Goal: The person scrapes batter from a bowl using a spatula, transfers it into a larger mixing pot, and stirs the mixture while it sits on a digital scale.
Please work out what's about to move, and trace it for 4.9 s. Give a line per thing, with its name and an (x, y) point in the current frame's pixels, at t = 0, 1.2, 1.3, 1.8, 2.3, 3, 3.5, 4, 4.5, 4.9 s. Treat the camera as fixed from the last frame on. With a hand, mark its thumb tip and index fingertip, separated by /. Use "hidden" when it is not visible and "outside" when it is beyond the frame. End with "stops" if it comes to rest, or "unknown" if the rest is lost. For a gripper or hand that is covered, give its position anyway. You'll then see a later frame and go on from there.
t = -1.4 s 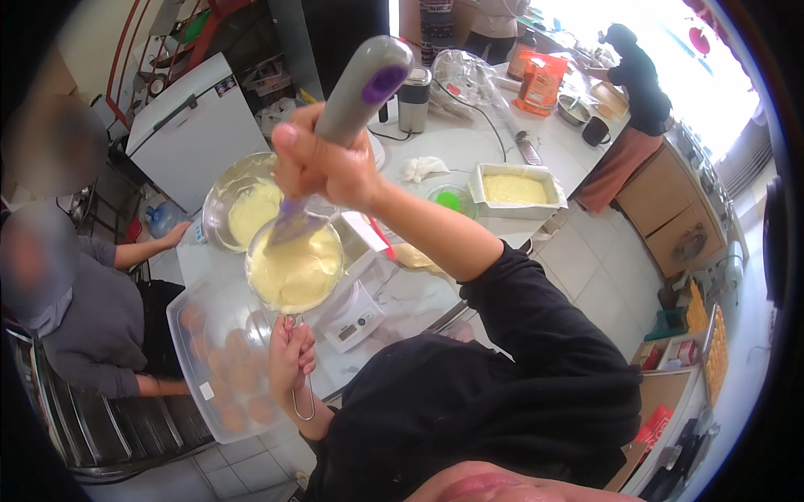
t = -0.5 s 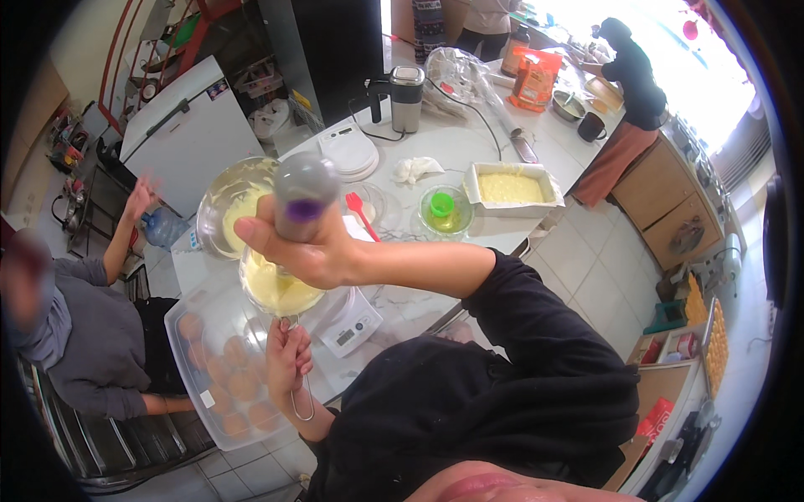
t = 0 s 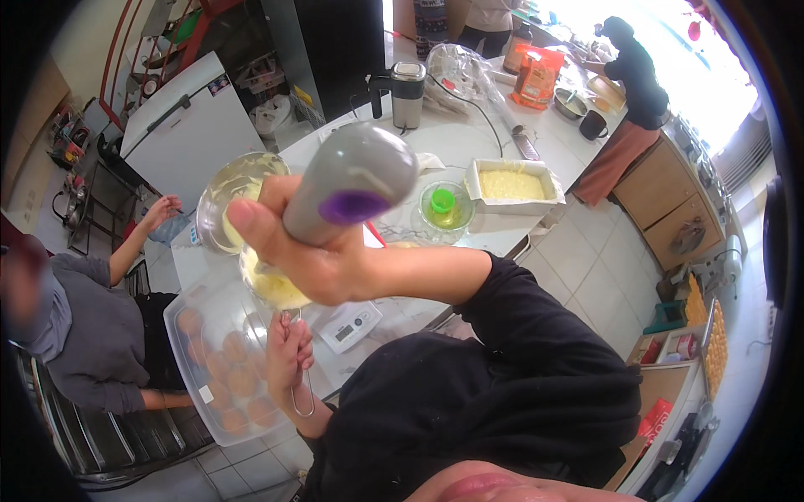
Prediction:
purple spatula with gray handle: (317, 220) (336, 233) (332, 219) (333, 222) (303, 173) (291, 186) (256, 200) (233, 224) (279, 181) (294, 189)
small metal pan with wire handle: (281, 285) (278, 265) (284, 265) (287, 267) (290, 264) (277, 263) (267, 282) (269, 298) (274, 283) (267, 283)
left hand: (301, 321)/(289, 324) (301, 324)/(292, 322) (302, 322)/(292, 322) (305, 321)/(295, 322) (307, 317)/(296, 317) (292, 317)/(282, 321) (283, 328)/(272, 330) stops
right hand: (237, 209)/(279, 246) (269, 250)/(315, 263) (279, 231)/(315, 248) (290, 198)/(319, 225) (272, 174)/(313, 189) (234, 198)/(271, 219) (187, 204)/(231, 238) (180, 227)/(202, 250) (233, 156)/(254, 202) (234, 168)/(259, 215)

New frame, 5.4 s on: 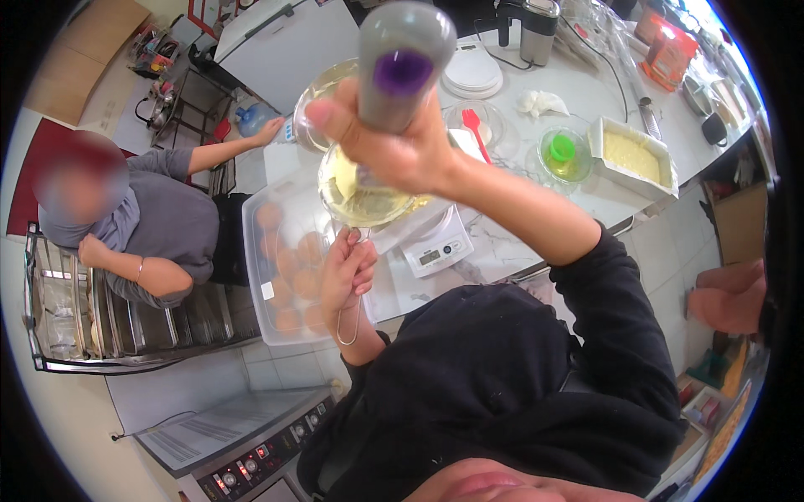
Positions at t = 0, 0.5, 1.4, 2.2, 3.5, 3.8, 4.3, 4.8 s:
purple spatula with gray handle: (387, 110) (437, 109) (409, 88) (491, 59) (448, 118) (458, 116) (427, 122) (479, 84)
small metal pan with wire handle: (369, 191) (369, 182) (384, 178) (386, 167) (388, 184) (385, 186) (389, 175) (397, 173)
left hand: (368, 240)/(355, 241) (374, 238)/(361, 237) (384, 232)/(371, 233) (381, 230)/(369, 227) (389, 220)/(375, 221) (389, 222)/(376, 222) (391, 226)/(377, 227) (393, 232)/(377, 231)
right hand: (315, 107)/(357, 140) (335, 98)/(378, 147) (336, 91)/(373, 131) (413, 20)/(447, 83) (371, 100)/(417, 138) (348, 116)/(406, 141) (350, 129)/(389, 149) (401, 77)/(441, 116)

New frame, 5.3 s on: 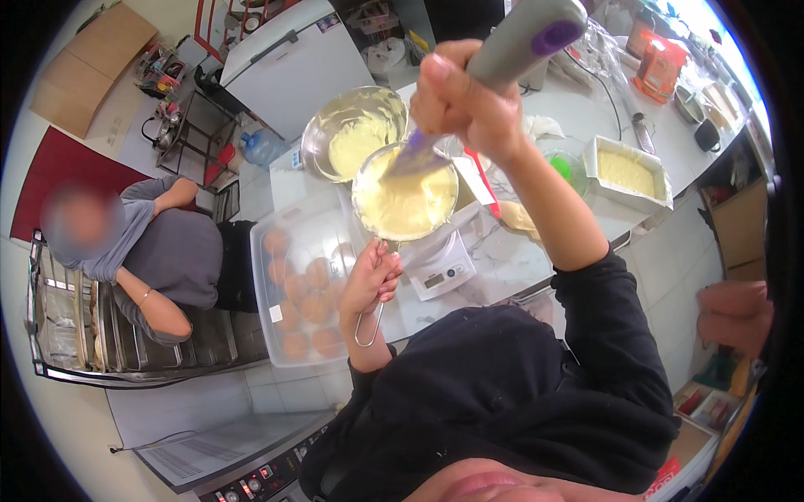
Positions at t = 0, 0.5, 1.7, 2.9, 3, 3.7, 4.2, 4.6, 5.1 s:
purple spatula with gray handle: (484, 75) (437, 94) (487, 94) (323, 65) (337, 101) (388, 4) (345, 177) (359, 125) (350, 129)
small metal pan with wire handle: (404, 197) (403, 198) (404, 194) (394, 201) (416, 166) (381, 188) (400, 181) (392, 209) (404, 177)
left hand: (398, 255)/(384, 254) (397, 258)/(382, 257) (396, 251)/(384, 250) (380, 240)/(372, 237) (381, 238)/(372, 234) (356, 253)/(350, 250) (367, 252)/(359, 250) (375, 255)/(366, 254) (376, 253)/(365, 251)
right hand: (416, 73)/(453, 110) (433, 42)/(461, 68) (471, 50)/(471, 90) (319, 101)/(335, 112) (324, 118)/(339, 126) (354, 46)/(366, 69) (327, 205)/(341, 203) (338, 154)/(348, 165) (328, 139)/(340, 153)

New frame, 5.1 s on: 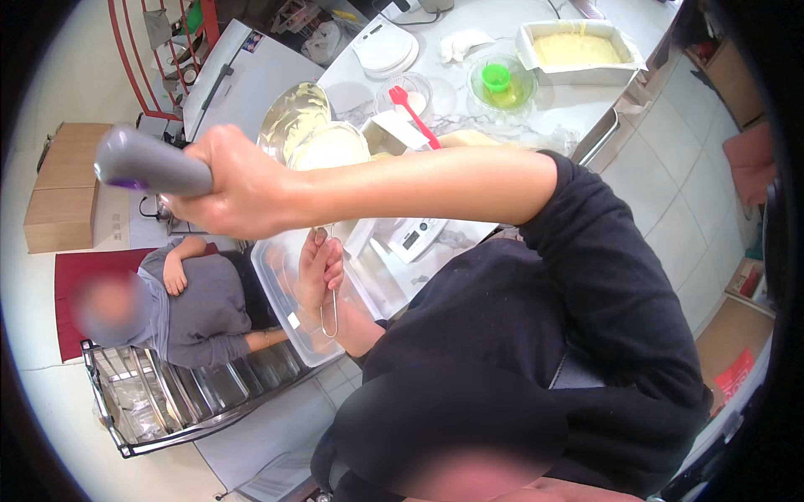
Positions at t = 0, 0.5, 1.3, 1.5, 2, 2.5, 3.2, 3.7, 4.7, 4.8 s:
purple spatula with gray handle: (195, 178) (215, 139) (211, 138) (217, 185) (236, 120) (276, 44) (310, 94) (252, 149) (251, 185) (236, 197)
small metal pan with wire handle: (327, 161) (322, 188) (325, 179) (332, 143) (335, 175) (342, 171) (336, 179) (314, 188) (298, 215) (302, 214)
left hand: (330, 240)/(321, 242) (327, 239)/(319, 241) (330, 229)/(321, 231) (330, 224)/(321, 226) (344, 229)/(334, 230) (355, 232)/(344, 233) (358, 233)/(349, 236) (343, 235)/(336, 237) (333, 249)/(327, 253) (336, 249)/(330, 254)
right hand: (181, 198)/(199, 198) (193, 166)/(219, 166) (182, 174)/(202, 172) (197, 212)/(215, 204) (193, 162)/(234, 159) (222, 68)/(266, 87) (274, 52)/(317, 64) (196, 90)/(256, 101) (210, 154)/(245, 165) (189, 169)/(234, 172)

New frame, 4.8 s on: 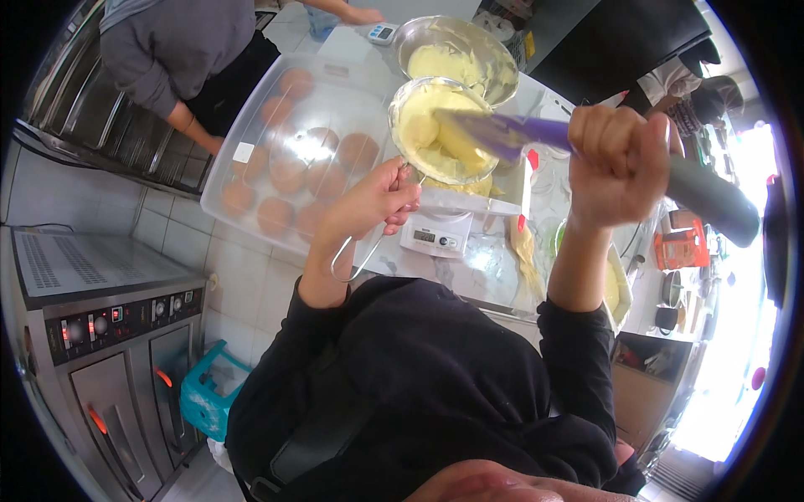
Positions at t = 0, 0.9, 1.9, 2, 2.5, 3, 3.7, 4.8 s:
purple spatula with gray handle: (578, 139) (576, 170) (620, 169) (593, 170) (579, 198) (596, 178) (602, 181) (661, 149)
small metal pan with wire handle: (442, 133) (434, 135) (438, 137) (441, 141) (448, 142) (451, 145) (454, 146) (471, 121)
left hand: (420, 189)/(405, 182) (396, 190)/(386, 178) (389, 186)/(378, 175) (392, 188)/(380, 177) (396, 188)/(385, 175) (405, 191)/(394, 179) (407, 193)/(395, 182) (414, 166)/(400, 155)
right hand: (639, 113)/(618, 158) (547, 132)/(541, 174) (612, 127)/(589, 156) (584, 137)/(564, 168) (573, 157)/(557, 185) (585, 139)/(572, 173) (609, 146)/(586, 174) (705, 92)/(663, 127)

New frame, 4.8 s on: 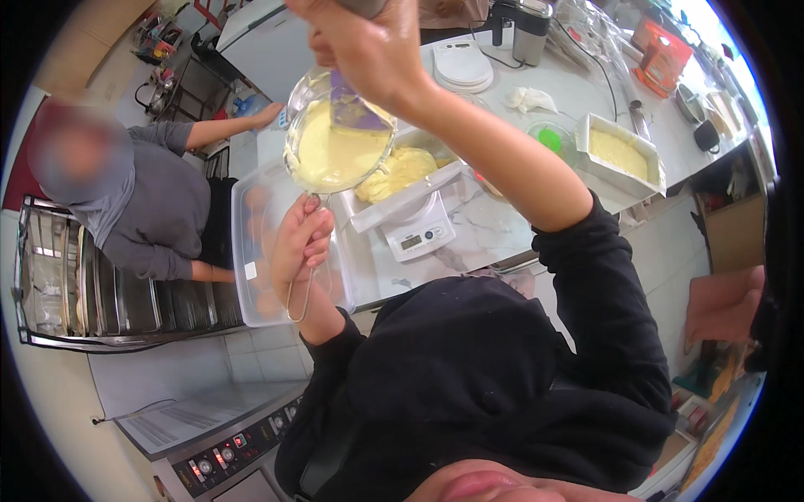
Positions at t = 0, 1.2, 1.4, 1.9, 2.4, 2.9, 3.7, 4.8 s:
purple spatula with gray handle: (356, 38) (423, 43) (407, 34) (447, 10) (433, 3) (440, 51) (517, 183) (528, 77)
small metal pan with wire handle: (337, 144) (344, 140) (347, 139) (353, 139) (368, 146) (363, 152) (343, 163) (359, 154)
left hand: (323, 209)/(312, 209) (328, 206)/(317, 205) (330, 206)/(321, 204) (340, 209)/(326, 207) (355, 213)/(340, 211) (357, 217)/(343, 215) (334, 225)/(326, 223) (362, 215)/(355, 210)
right hand: outside/(335, 26) outside outside outside/(445, 5) outside/(443, 21) (396, 20)/(428, 68) (557, 230)/(577, 229) (611, 51)/(596, 66)

